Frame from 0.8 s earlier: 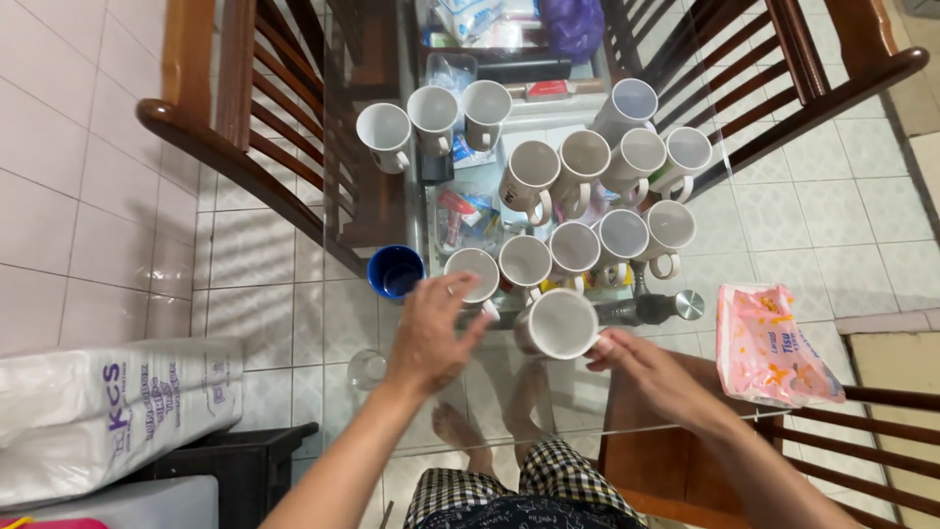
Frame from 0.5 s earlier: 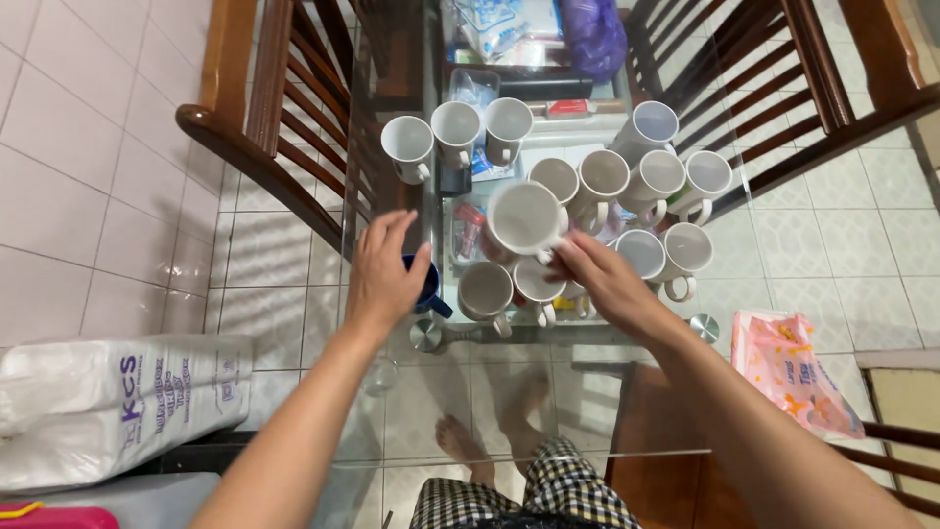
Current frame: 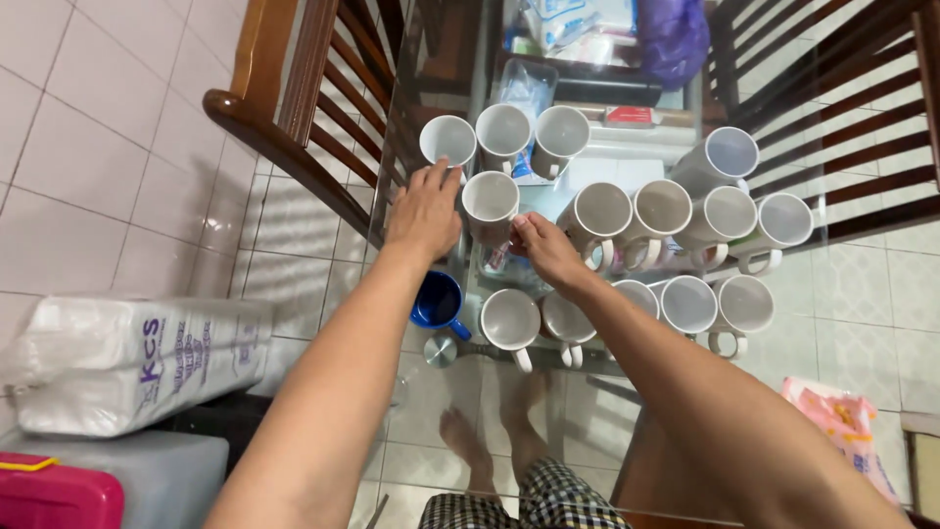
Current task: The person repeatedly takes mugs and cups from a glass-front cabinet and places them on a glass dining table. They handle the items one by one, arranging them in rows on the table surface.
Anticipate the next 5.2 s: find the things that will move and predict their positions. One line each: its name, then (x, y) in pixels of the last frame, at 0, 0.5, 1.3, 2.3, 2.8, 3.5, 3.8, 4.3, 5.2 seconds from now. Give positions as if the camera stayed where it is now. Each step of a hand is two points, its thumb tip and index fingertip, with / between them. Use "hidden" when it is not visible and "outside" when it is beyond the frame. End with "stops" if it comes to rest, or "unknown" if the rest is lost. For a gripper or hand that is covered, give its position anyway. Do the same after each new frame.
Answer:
white mug with reddish print: (491, 204) (511, 210) (537, 226) (813, 301) (785, 345) (758, 334) (749, 330) (835, 213) (755, 142)
left hand: (451, 215)/(456, 169) (474, 220)/(489, 181) (527, 254)/(535, 189) (693, 345)/(713, 299) (727, 383)/(743, 325) (719, 360)/(738, 315) (713, 354)/(728, 312) (683, 195)/(684, 156) (720, 161)/(737, 123)
right hand: (520, 218)/(512, 236) (536, 228)/(526, 246) (547, 251)/(541, 270) (819, 349)/(785, 352) (779, 386)/(751, 386) (754, 369)/(729, 371) (746, 366)/(722, 367) (844, 252)/(815, 258) (771, 168)/(750, 182)

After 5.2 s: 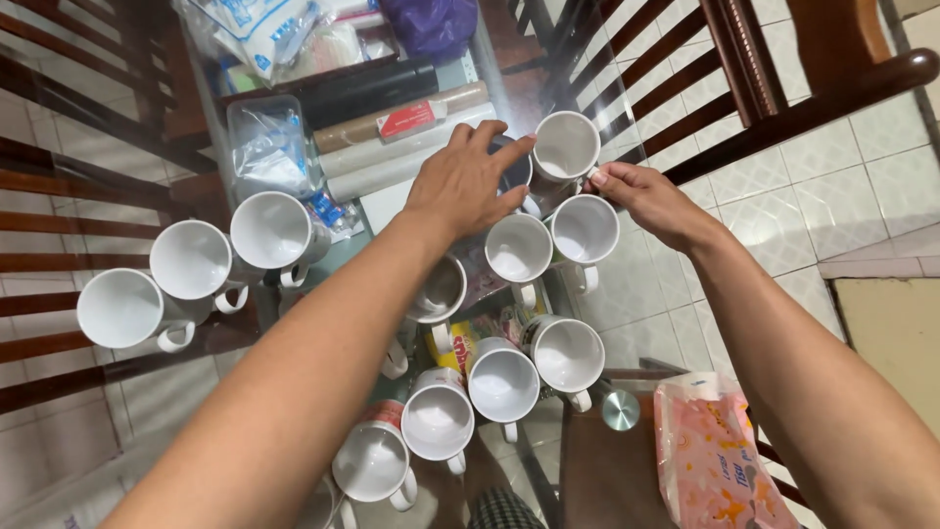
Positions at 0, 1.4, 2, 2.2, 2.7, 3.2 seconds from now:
left hand: (522, 195)/(530, 138) outside outside outside outside outside
right hand: (596, 174)/(583, 191) outside/(574, 455) outside outside outside outside

